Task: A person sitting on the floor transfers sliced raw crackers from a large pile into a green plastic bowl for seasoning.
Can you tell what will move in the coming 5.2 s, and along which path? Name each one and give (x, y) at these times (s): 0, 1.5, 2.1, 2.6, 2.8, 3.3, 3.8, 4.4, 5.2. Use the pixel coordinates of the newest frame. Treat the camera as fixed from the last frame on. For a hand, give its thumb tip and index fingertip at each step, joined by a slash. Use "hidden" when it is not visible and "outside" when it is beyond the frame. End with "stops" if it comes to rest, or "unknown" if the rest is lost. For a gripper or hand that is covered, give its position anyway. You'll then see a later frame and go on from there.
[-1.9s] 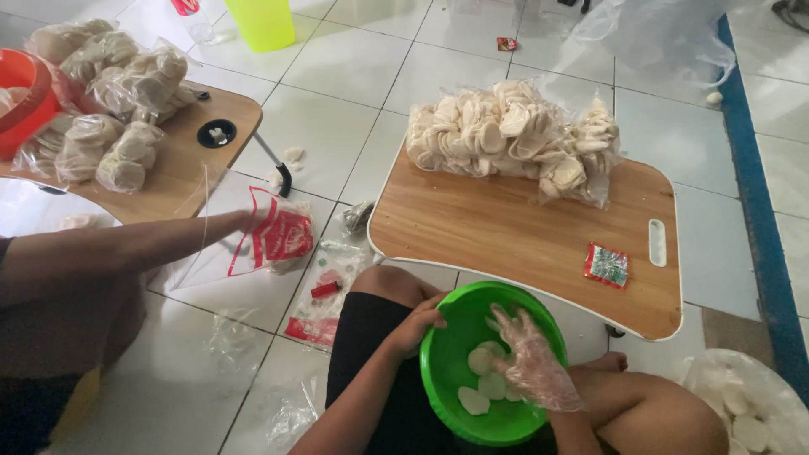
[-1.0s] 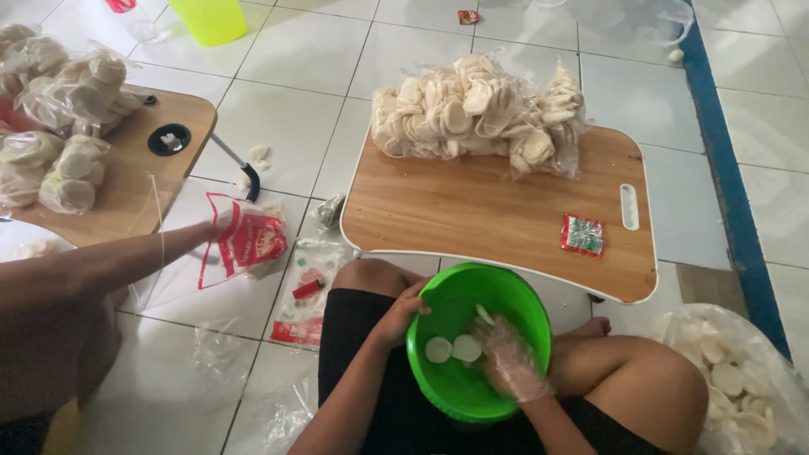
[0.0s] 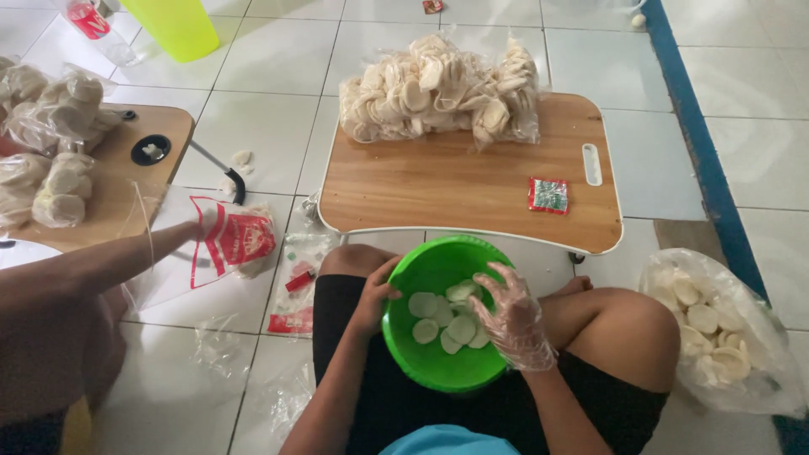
green plastic bowl: (453, 313) (532, 329) (525, 325) (502, 286) (478, 305) (479, 303) (489, 298) (497, 291) (490, 299)
handful of round white cracker slices: (450, 317) (510, 321) (508, 315) (496, 249) (468, 280) (487, 257) (497, 258) (494, 263) (488, 289)
left hand: (395, 298)/(407, 256) (450, 333)/(445, 282) (458, 324)/(459, 292) (427, 309)/(433, 256) (416, 286)/(424, 270) (404, 311)/(405, 265) (399, 315)/(405, 268) (404, 302)/(417, 265) (414, 280)/(428, 273)
right hand: (468, 300)/(473, 281) (610, 298)/(598, 290) (609, 302)/(595, 294) (603, 289)/(592, 272) (551, 286)/(545, 281) (565, 299)/(563, 277) (589, 309)/(590, 280) (594, 297)/(599, 273) (572, 287)/(569, 275)

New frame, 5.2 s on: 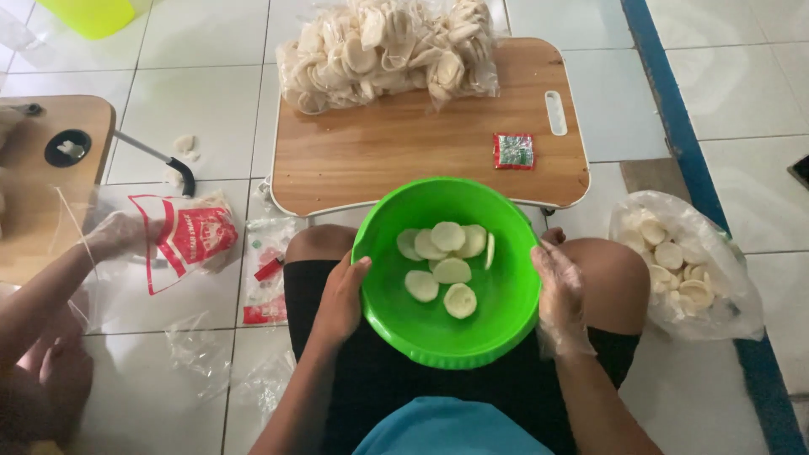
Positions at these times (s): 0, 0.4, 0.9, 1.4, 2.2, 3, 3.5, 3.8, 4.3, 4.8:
green plastic bowl: (447, 272) (446, 259) (435, 281) (431, 303) (436, 310) (450, 276) (432, 206) (439, 182) (473, 137) (473, 137)
red and green seasoning sachet: (513, 150) (513, 150) (513, 150) (513, 150) (513, 150) (513, 150) (513, 150) (524, 148) (538, 106) (499, 126)
handful of round white cracker slices: (445, 262) (448, 234) (418, 296) (415, 314) (426, 302) (457, 273) (455, 203) (461, 179) (496, 143) (496, 143)
left hand: (365, 260)/(382, 251) (359, 288)/(372, 251) (371, 303)/(371, 256) (380, 315)/(380, 265) (380, 318)/(388, 275) (385, 285)/(395, 238) (365, 225)/(366, 198) (373, 199)/(367, 176) (462, 154)/(448, 114) (483, 133)/(478, 129)
right hand: (530, 250)/(528, 238) (542, 256)/(545, 230) (436, 309)/(444, 246) (436, 301)/(421, 268) (439, 326)/(422, 299) (473, 243)/(478, 239) (520, 169)/(542, 148) (520, 170)/(533, 164) (524, 139)/(540, 95) (496, 156)/(506, 150)

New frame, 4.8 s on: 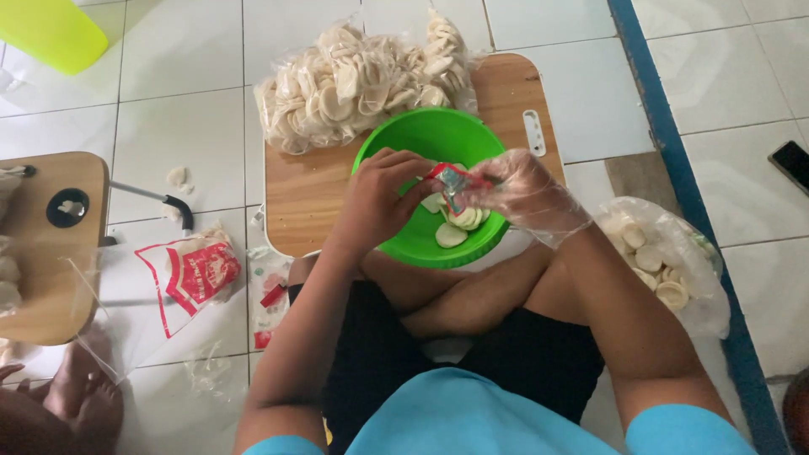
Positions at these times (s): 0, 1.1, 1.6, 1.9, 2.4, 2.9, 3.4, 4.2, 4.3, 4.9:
green plastic bowl: (432, 187) (432, 187) (432, 187) (432, 187) (432, 187) (432, 187) (441, 184) (434, 289) (431, 306) (418, 346)
red and green seasoning sachet: (453, 185) (473, 188) (433, 189) (438, 177) (444, 172) (430, 180) (536, 144) (500, 164) stops
handful of round white cracker slices: (458, 217) (458, 217) (458, 217) (458, 217) (458, 217) (458, 217) (457, 193) (437, 281) (437, 291) (414, 343)
left hand: (441, 183)/(436, 178) (466, 198)/(462, 196) (424, 180)/(424, 177) (421, 181)/(420, 179) (425, 178)/(424, 178) (423, 181)/(420, 175) (406, 225)/(344, 182) (376, 328)/(383, 281) (376, 339)/(384, 298) (376, 358)/(384, 322)
right hand: (459, 199)/(468, 191) (492, 193)/(495, 190) (442, 189)/(447, 187) (435, 189)/(442, 188) (445, 171)/(448, 171) (440, 189)/(447, 187) (529, 152)/(532, 144) (446, 306)/(430, 291) (447, 299)/(434, 293) (440, 347)/(422, 308)

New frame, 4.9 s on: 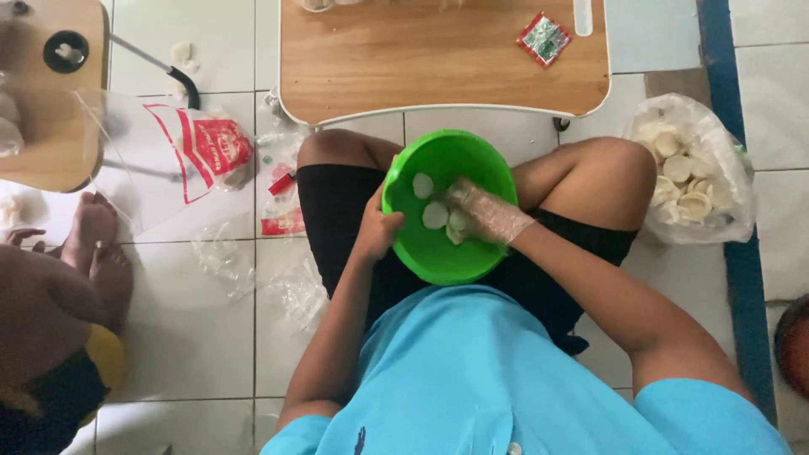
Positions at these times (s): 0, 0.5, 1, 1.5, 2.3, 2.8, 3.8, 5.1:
green plastic bowl: (450, 207) (453, 220) (451, 227) (454, 225) (452, 222) (448, 217) (436, 197) (428, 189)
handful of round white cracker slices: (441, 212) (454, 230) (454, 243) (460, 247) (450, 256) (449, 247) (403, 207) (411, 209)
left hand: (400, 224)/(411, 187) (401, 233)/(413, 195) (400, 233)/(407, 204) (401, 231)/(408, 202) (396, 229)/(406, 194) (396, 230)/(404, 198) (383, 211)/(397, 183) (381, 209)/(393, 186)
right hand: (459, 232)/(444, 191) (456, 203)/(430, 172) (448, 243)/(432, 207) (450, 276)/(444, 201) (431, 235)/(434, 187) (453, 235)/(447, 206) (424, 233)/(418, 194) (453, 221)/(434, 194)

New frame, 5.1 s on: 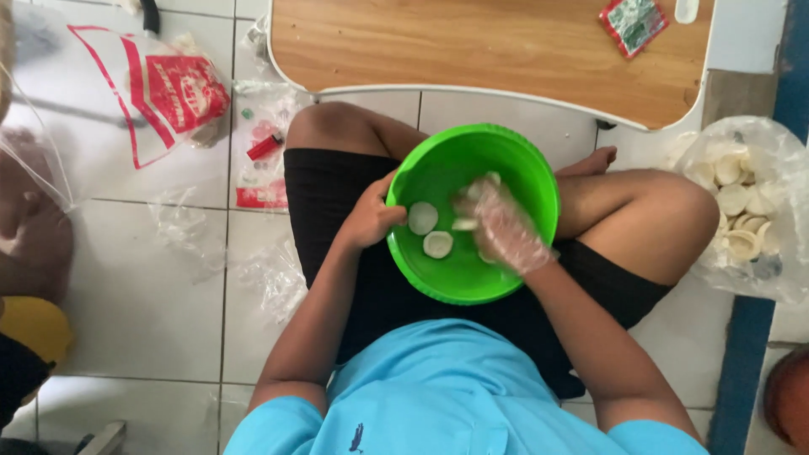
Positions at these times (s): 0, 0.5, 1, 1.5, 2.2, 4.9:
handful of round white cracker slices: (445, 230) (445, 205) (463, 219) (461, 197) (472, 224) (460, 233)
right hand: (483, 231)/(466, 200) (430, 232)/(421, 198) (461, 267)/(454, 198) (442, 209)/(462, 179) (444, 222)/(456, 161) (469, 226)/(452, 183)

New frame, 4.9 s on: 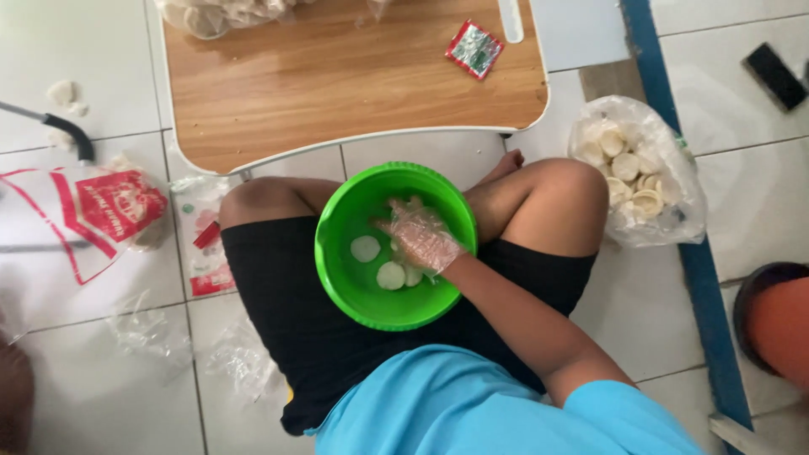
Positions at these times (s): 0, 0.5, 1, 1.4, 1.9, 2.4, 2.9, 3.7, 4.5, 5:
handful of round white cracker slices: (393, 264) (389, 263) (390, 261) (394, 264) (387, 267) (390, 257) (369, 243) (386, 250) (393, 262) (364, 253)
right hand: (399, 255)/(375, 221) (398, 254)/(375, 220) (389, 243)/(374, 219) (406, 237)/(392, 217) (417, 242)/(406, 235) (391, 247)/(385, 226) (354, 278)/(347, 233) (386, 237)/(395, 212) (406, 266)/(385, 239) (356, 287)/(343, 238)

